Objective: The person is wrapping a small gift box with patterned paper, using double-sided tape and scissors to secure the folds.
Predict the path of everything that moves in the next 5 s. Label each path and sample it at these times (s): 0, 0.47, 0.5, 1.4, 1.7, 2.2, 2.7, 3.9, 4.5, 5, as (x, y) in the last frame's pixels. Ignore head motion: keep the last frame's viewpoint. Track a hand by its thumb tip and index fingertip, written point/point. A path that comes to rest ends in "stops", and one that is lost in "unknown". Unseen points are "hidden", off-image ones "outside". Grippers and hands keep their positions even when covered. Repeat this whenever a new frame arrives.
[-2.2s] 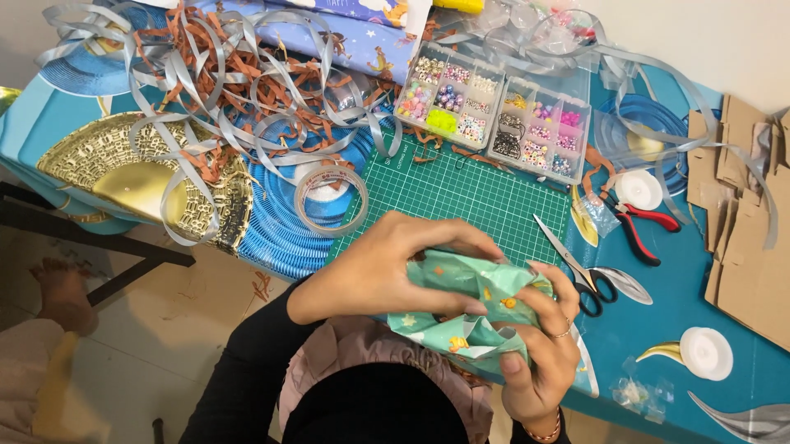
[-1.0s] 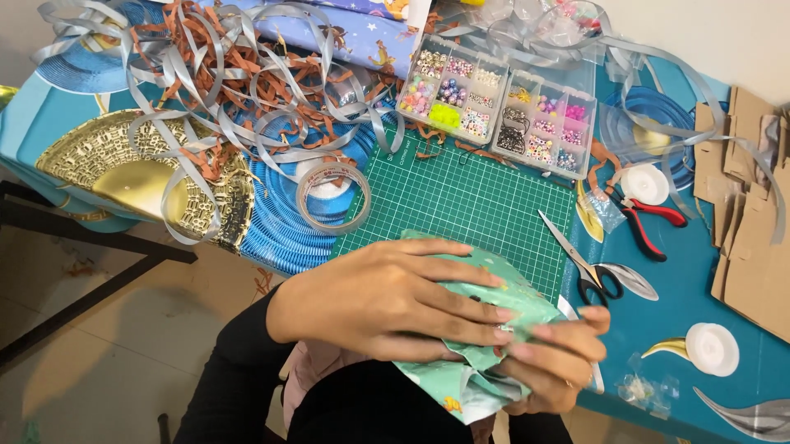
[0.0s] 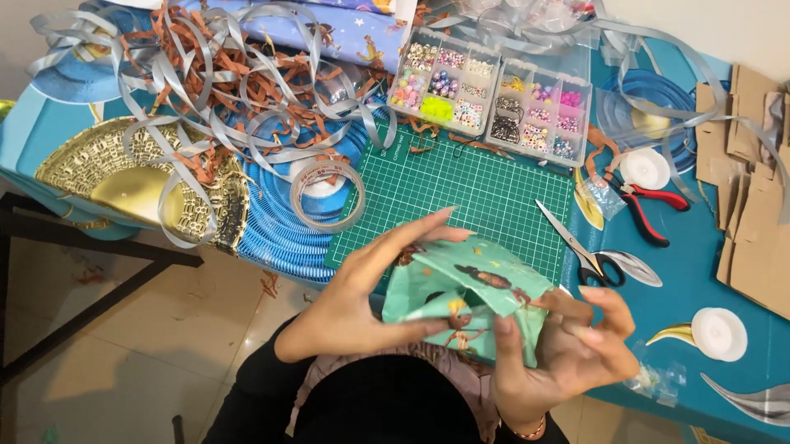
gift box in mint green patterned paper: (467, 296) (466, 264) (466, 265) (470, 243) (467, 239) (466, 237) (470, 260) (465, 276) (467, 270) (468, 255)
left hand: (451, 326)/(450, 209) (397, 323)/(398, 257) (402, 330)/(402, 260) (417, 292)/(408, 258) (417, 291)/(405, 260) (427, 299)/(419, 262) (432, 277)/(420, 293) (457, 267)/(474, 239) (448, 250)/(453, 282) (455, 245)/(448, 265)
right hand: (515, 316)/(578, 328) (526, 345)/(575, 292) (531, 358)/(585, 293) (536, 311)/(545, 292) (508, 299)/(536, 275) (511, 285)/(522, 276) (523, 293)/(515, 321) (501, 275)/(503, 254) (501, 307)/(488, 301) (440, 292)/(452, 276)

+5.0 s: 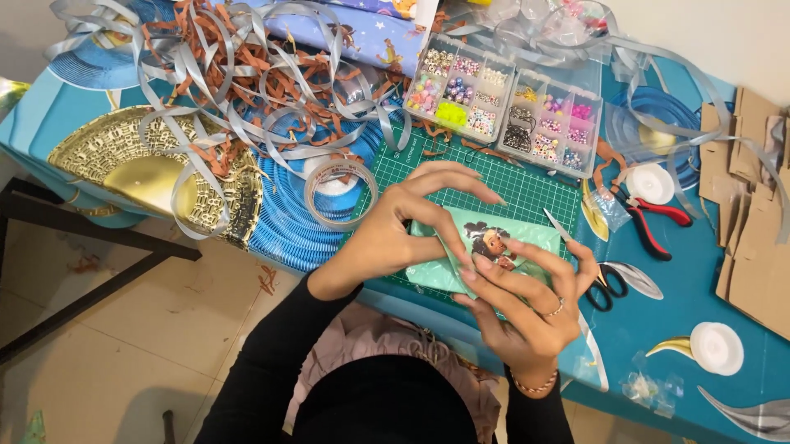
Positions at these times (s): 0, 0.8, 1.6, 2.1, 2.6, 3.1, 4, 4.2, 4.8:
gift box in mint green patterned paper: (484, 255) (483, 250) (491, 219) (430, 184) (468, 227) (475, 312) (484, 253) (487, 258) (482, 251)
roll of clear tape: (341, 194) (341, 194) (341, 194) (341, 194) (341, 194) (341, 194) (341, 194) (341, 194) (365, 207)
left hand: (472, 245)/(465, 264) (453, 289)/(473, 249) (484, 261)/(491, 243) (354, 145)/(362, 154) (377, 203)/(391, 223) (432, 381)/(447, 332) (491, 321)/(487, 307) (467, 311)/(458, 314) (370, 256)/(361, 248)
right hand: (454, 291)/(467, 275) (458, 291)/(475, 275) (570, 248)/(559, 213) (467, 323)/(502, 249) (478, 312)/(567, 233) (532, 268)/(492, 230) (550, 317)/(533, 295) (535, 315)/(516, 294) (553, 339)/(542, 312)

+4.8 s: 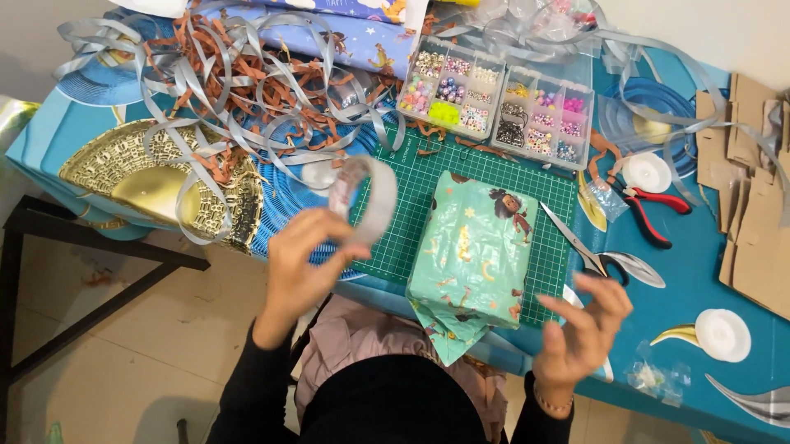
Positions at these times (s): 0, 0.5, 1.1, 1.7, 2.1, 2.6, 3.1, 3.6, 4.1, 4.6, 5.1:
roll of clear tape: (363, 202) (484, 321) (481, 314) (450, 341) (475, 347) (477, 344) (476, 347) (473, 344) (464, 291) (453, 281) (449, 283)
left hand: (370, 250)/(361, 243) (456, 367)/(457, 358) (463, 362)/(462, 346) (465, 309)/(435, 340) (479, 362)/(474, 368) (481, 351)/(474, 360) (479, 353)/(460, 360) (479, 367)/(474, 363) (488, 353)/(478, 334) (485, 337)/(478, 315) (481, 339)/(473, 316)
right hand: (552, 325)/(541, 300) (529, 377)/(482, 322) (487, 364)/(475, 351) (491, 353)/(460, 354) (511, 323)/(506, 349) (512, 320)/(506, 342) (510, 322)/(504, 344) (515, 324)/(497, 343) (494, 328)/(504, 320) (497, 315)/(501, 301) (495, 320)/(506, 305)

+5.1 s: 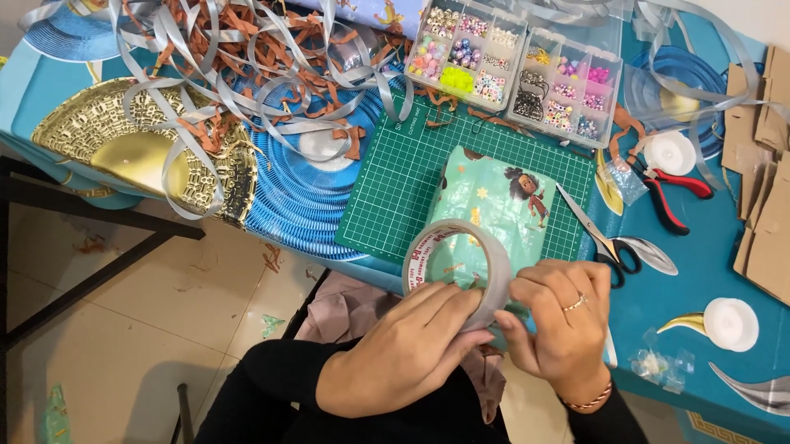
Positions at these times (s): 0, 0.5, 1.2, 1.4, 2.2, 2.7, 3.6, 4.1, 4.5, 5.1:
roll of clear tape: (457, 275) (451, 275) (499, 275) (502, 269) (518, 268) (548, 259) (534, 264) (499, 250) (509, 247) (506, 228)
black-handled scissors: (599, 238) (599, 238) (599, 238) (599, 238) (599, 238) (604, 242) (633, 302) (598, 277) (604, 266) (596, 255)
left hand: (489, 336)/(480, 310) (486, 331)/(484, 306) (472, 321)/(477, 311) (472, 309)/(492, 295) (585, 280)/(584, 261) (592, 260)/(587, 258) (604, 260)/(638, 191) (581, 245)/(593, 196) (581, 233)/(592, 187) (475, 208)/(491, 210)
right hand: (505, 315)/(514, 297) (496, 302)/(522, 324) (574, 300)/(580, 321) (577, 274)/(581, 302) (642, 238)/(626, 270) (621, 273)/(631, 264) (640, 365)/(681, 322) (633, 330)/(667, 309) (635, 317)/(667, 295) (625, 300)/(643, 291)

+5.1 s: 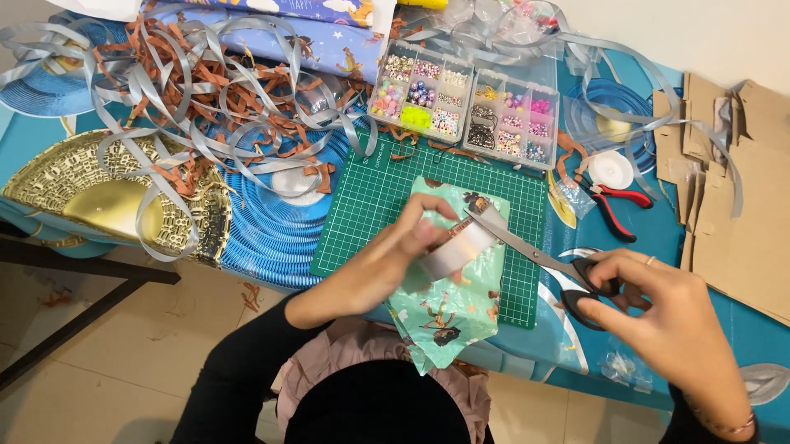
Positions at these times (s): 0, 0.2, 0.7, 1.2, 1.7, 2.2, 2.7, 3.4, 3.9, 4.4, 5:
gift box in mint green patterned paper: (451, 260) (451, 260) (451, 260) (451, 260) (451, 260) (451, 260) (451, 260) (451, 260) (451, 260) (452, 251) (450, 240)
roll of clear tape: (462, 243) (408, 250) (324, 208) stops
black-handled scissors: (552, 264) (589, 241) (564, 252) stops
left hand: (431, 227)/(451, 229) (360, 210)/(407, 212) (372, 212)/(349, 181) (465, 341)/(383, 333) (468, 328)/(389, 343) (467, 325)/(405, 347) (395, 343)/(420, 355) (424, 359)/(433, 374) (427, 376)/(429, 349) (426, 324)/(446, 310) (428, 309)/(426, 305)
right hand: (583, 304)/(598, 294) (603, 273)/(610, 278) (584, 278)/(587, 266) (461, 371)/(463, 309) (445, 345)/(467, 312) (445, 350)/(466, 324) (447, 343)/(461, 330) (456, 349)/(454, 342) (500, 382)/(502, 372) (463, 377)/(468, 331) (482, 377)/(472, 372)

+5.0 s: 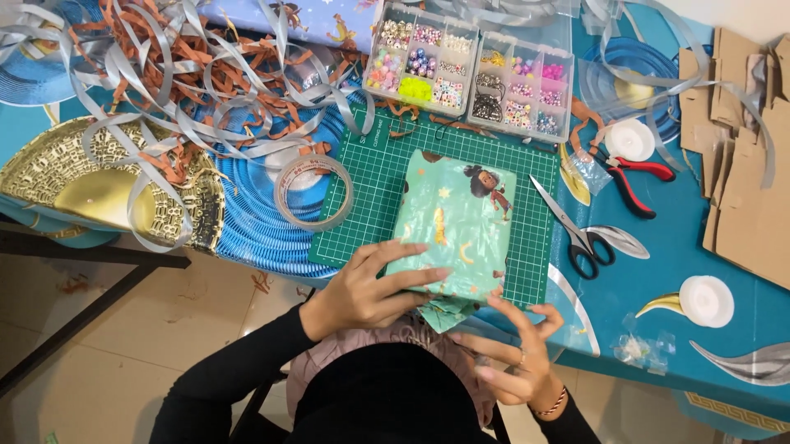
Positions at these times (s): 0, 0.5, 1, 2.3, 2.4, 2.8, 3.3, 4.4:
left hand: (432, 296)/(430, 292) (456, 310)/(458, 287) (469, 305)/(464, 294) (469, 300)/(455, 287) (470, 301)/(454, 286) (469, 299)/(454, 285) (460, 294)/(470, 259) (447, 290)/(474, 268)
right hand: (489, 366)/(478, 363) (478, 353)/(477, 334) (463, 341)/(486, 364) (481, 308)/(497, 330) (477, 304)/(484, 327) (449, 320)/(446, 323) (455, 302)/(456, 313) (457, 295)/(447, 304)

